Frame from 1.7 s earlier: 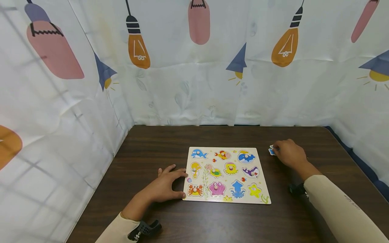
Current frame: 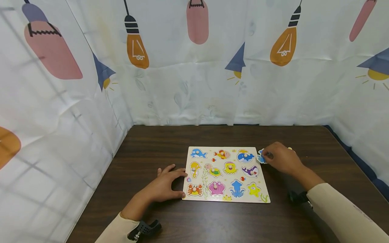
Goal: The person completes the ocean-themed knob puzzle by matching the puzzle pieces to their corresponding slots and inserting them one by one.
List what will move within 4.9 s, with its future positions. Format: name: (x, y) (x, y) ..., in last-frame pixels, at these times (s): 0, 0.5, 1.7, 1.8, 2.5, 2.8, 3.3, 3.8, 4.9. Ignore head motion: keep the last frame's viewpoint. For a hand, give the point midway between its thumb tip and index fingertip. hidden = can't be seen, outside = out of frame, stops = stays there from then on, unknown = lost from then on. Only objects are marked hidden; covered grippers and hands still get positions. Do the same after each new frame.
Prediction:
blue squid puzzle piece: (262, 157) (256, 163) (244, 179) (243, 180) (238, 188) stops
right hand: (260, 158) (254, 164) (240, 182) (240, 183) (233, 190) (232, 192) (231, 192) (232, 192) (257, 170)

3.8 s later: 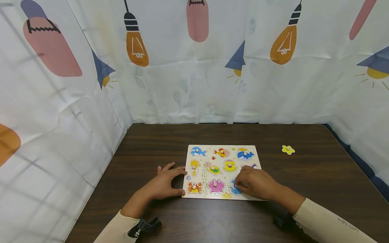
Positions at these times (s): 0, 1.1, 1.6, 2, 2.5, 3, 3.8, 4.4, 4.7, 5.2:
yellow starfish puzzle piece: (288, 150) (288, 150) (288, 150) (288, 150) (288, 150) (288, 149) (285, 149) (282, 152) (278, 154) (272, 159)
right hand: (232, 190) (257, 168) (265, 162) (271, 159) (277, 154) (282, 152) (284, 149) (279, 154) (276, 158) (270, 164)

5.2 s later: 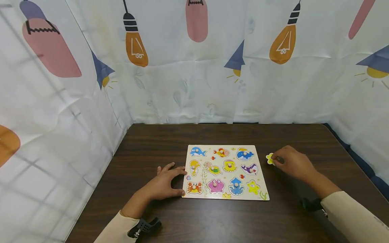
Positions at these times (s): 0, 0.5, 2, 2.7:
yellow starfish puzzle piece: (271, 159) (265, 165) (253, 182) (252, 186)
right hand: (270, 163) (264, 170) (250, 188) (249, 192)

